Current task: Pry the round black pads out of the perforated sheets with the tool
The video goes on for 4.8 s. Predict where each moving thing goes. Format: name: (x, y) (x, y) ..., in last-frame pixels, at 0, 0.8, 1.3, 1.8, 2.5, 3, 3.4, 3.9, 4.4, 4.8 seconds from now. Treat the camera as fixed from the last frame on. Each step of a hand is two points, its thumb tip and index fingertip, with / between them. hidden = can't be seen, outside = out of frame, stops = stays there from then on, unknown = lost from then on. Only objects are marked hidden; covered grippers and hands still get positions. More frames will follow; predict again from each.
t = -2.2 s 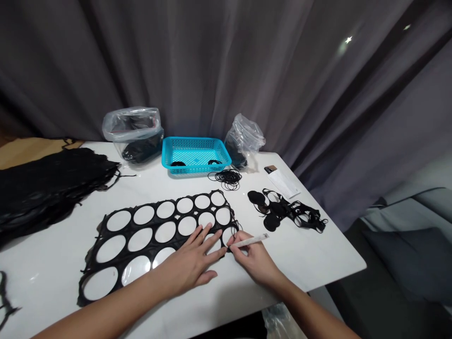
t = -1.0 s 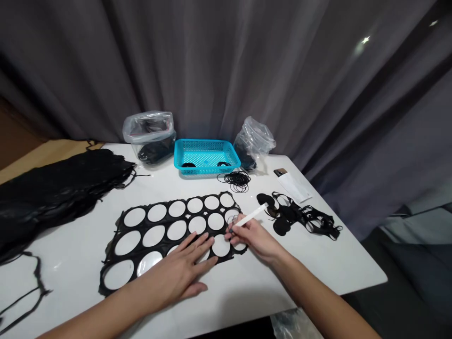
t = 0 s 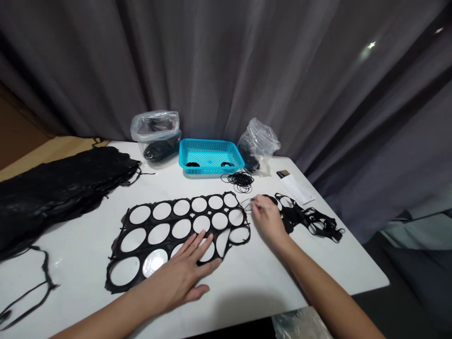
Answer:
white pen-shaped tool: (263, 205) (235, 221) (232, 248) (236, 190) (229, 204) (242, 174) (241, 174) (211, 199) (211, 202) (218, 190)
bunch of thin black rings: (249, 204) (220, 221) (220, 222) (226, 196) (216, 204) (234, 176) (224, 184) (200, 205) (201, 204) (211, 188)
left hand: (202, 285)/(221, 262) (210, 259)/(220, 233) (209, 259)/(219, 233) (211, 247)/(217, 222) (213, 240)/(216, 218) (211, 241)/(216, 219) (206, 236)/(210, 213) (194, 238)/(197, 217) stops
right hand: (254, 207)/(254, 213) (222, 228)/(225, 232) (222, 241)/(216, 238) (224, 197)/(229, 201) (217, 209)/(221, 213) (237, 175)/(236, 178) (224, 178)/(232, 178) (197, 210)/(203, 210) (199, 211)/(204, 214) (216, 190)/(212, 193)

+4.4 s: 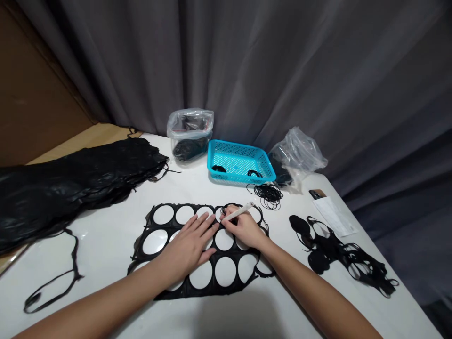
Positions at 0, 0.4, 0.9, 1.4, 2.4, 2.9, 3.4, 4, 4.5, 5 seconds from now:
white pen-shaped tool: (238, 212) (247, 199) (261, 196) (242, 240) (263, 201) (270, 196) (272, 225) (247, 283) (280, 205) (224, 262)
bunch of thin black rings: (227, 212) (239, 195) (236, 206) (228, 232) (239, 216) (253, 208) (245, 238) (235, 273) (269, 209) (209, 265)
left hand: (215, 248)/(221, 226) (214, 247)/(220, 226) (214, 257)/(221, 240) (207, 281)/(222, 258) (219, 258)/(226, 246) (224, 267)/(235, 243) (215, 283)/(225, 271) (204, 315)/(224, 290) (199, 318)/(224, 294) (183, 322)/(197, 294)
right hand: (224, 220)/(229, 224) (244, 198)/(240, 201) (239, 204)/(248, 205) (226, 246)/(232, 253) (242, 210)/(248, 209) (255, 204)/(259, 203) (249, 232)/(252, 234) (229, 285)/(229, 296) (261, 205)/(264, 211) (202, 282)/(208, 283)

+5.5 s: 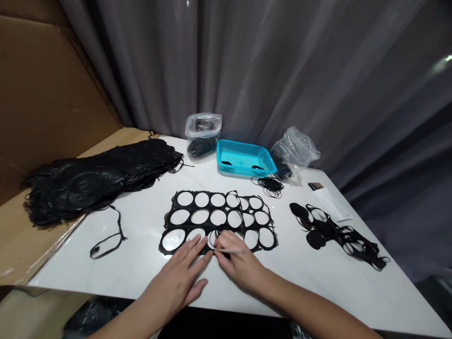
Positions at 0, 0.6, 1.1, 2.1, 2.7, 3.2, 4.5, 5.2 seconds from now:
white pen-shaped tool: (229, 250) (253, 184) (233, 217) (247, 173) (238, 185) hidden (230, 197) (225, 215)
bunch of thin black rings: (216, 237) (236, 197) (218, 218) (235, 180) (227, 200) (238, 186) (220, 198) (220, 199)
left hand: (202, 274)/(214, 254) (201, 274)/(214, 253) (212, 253)/(218, 231) (207, 258)/(217, 233) (214, 238)/(223, 219) (217, 243)/(227, 223) (219, 241)/(222, 222) (219, 242)/(221, 222)
right hand: (217, 253)/(217, 260) (237, 191)/(243, 194) (221, 224)/(226, 229) (234, 174)/(239, 178) (233, 198)/(237, 196) (239, 177)/(242, 177) (219, 205)/(221, 206) (222, 205)/(219, 209)

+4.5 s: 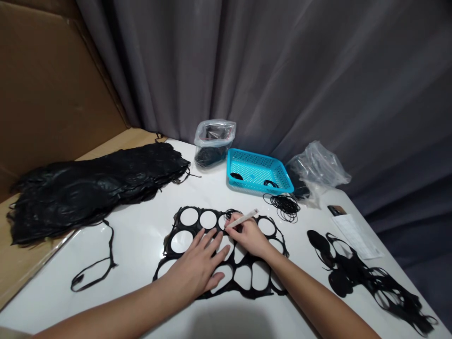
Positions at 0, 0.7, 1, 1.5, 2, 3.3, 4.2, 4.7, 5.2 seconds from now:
white pen-shaped tool: (242, 219) (234, 242) (284, 193) (239, 200) (224, 216) (247, 184) (202, 219) (237, 164) (198, 241)
bunch of thin black rings: (230, 219) (229, 220) (269, 197) (228, 210) (216, 214) (228, 194) (192, 214) (228, 170) (181, 240)
left hand: (225, 273)/(229, 249) (225, 275)/(229, 249) (221, 275)/(228, 250) (202, 249)/(207, 230) (200, 254)/(206, 234) (188, 250)/(189, 231) (188, 253)/(188, 233) (186, 252)/(188, 232) (176, 287)/(181, 262)
right hand: (228, 228)/(230, 230) (231, 228)/(228, 233) (266, 192)/(270, 196) (230, 206)/(235, 205) (210, 229)/(211, 229) (226, 188)/(230, 189) (189, 228)/(191, 233) (224, 166)/(227, 171) (183, 254)/(190, 257)

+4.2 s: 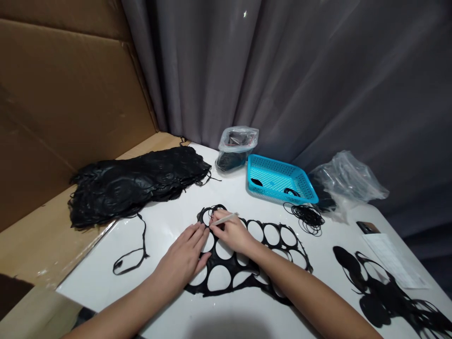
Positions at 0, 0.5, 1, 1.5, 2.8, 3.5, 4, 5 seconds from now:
white pen-shaped tool: (225, 219) (261, 168) (221, 240) (220, 249) (240, 242) (236, 275) (268, 206) (213, 279)
black perforated sheet: (244, 254) (245, 255) (249, 257) (249, 257) (249, 257) (249, 257) (249, 261) (250, 271)
bunch of thin black rings: (215, 214) (251, 174) (206, 237) (202, 241) (220, 243) (222, 245) (241, 216) (201, 264)
left hand: (211, 250)/(211, 231) (209, 249)/(211, 231) (200, 282)/(205, 258) (200, 282)/(203, 259) (212, 289)/(222, 264) (212, 289)/(221, 265) (203, 297)/(210, 275) (188, 324)/(200, 296)
right hand: (212, 227)/(214, 232) (247, 170)/(250, 175) (207, 251)/(214, 255) (205, 253)/(212, 261) (226, 259)/(234, 260) (229, 256)/(226, 259) (246, 212)/(255, 213) (198, 287)/(202, 298)

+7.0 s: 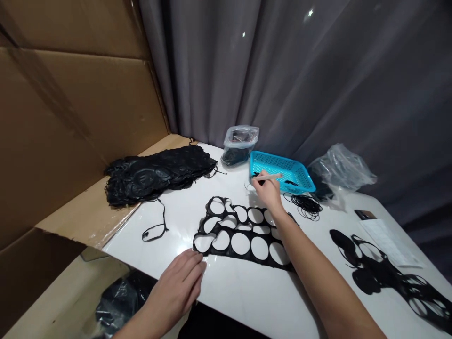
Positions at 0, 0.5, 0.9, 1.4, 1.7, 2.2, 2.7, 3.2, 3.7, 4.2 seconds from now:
white pen-shaped tool: (268, 177) (245, 218) (238, 243) (230, 276) (275, 196) (291, 193) (343, 180) (344, 176) (338, 171) (329, 165)
bunch of thin black rings: (257, 180) (226, 229) (224, 235) (222, 235) (268, 185) (269, 209) (297, 180) (300, 184) (294, 184) (306, 171)
left hand: (199, 274)/(208, 266) (217, 269)/(223, 255) (217, 270)/(224, 256) (214, 269)/(223, 257) (214, 269)/(224, 256) (255, 223)/(265, 189) (297, 176)/(294, 164) (302, 188)/(295, 175) (305, 195)/(296, 189) (260, 196)/(262, 192)
right hand: (252, 179)/(257, 183) (229, 233)/(238, 230) (226, 248)/(229, 253) (223, 258)/(217, 263) (266, 189)/(265, 196) (273, 210)/(278, 207) (315, 191)/(320, 192) (324, 180)/(324, 186) (323, 170)/(321, 173) (304, 166)/(312, 170)

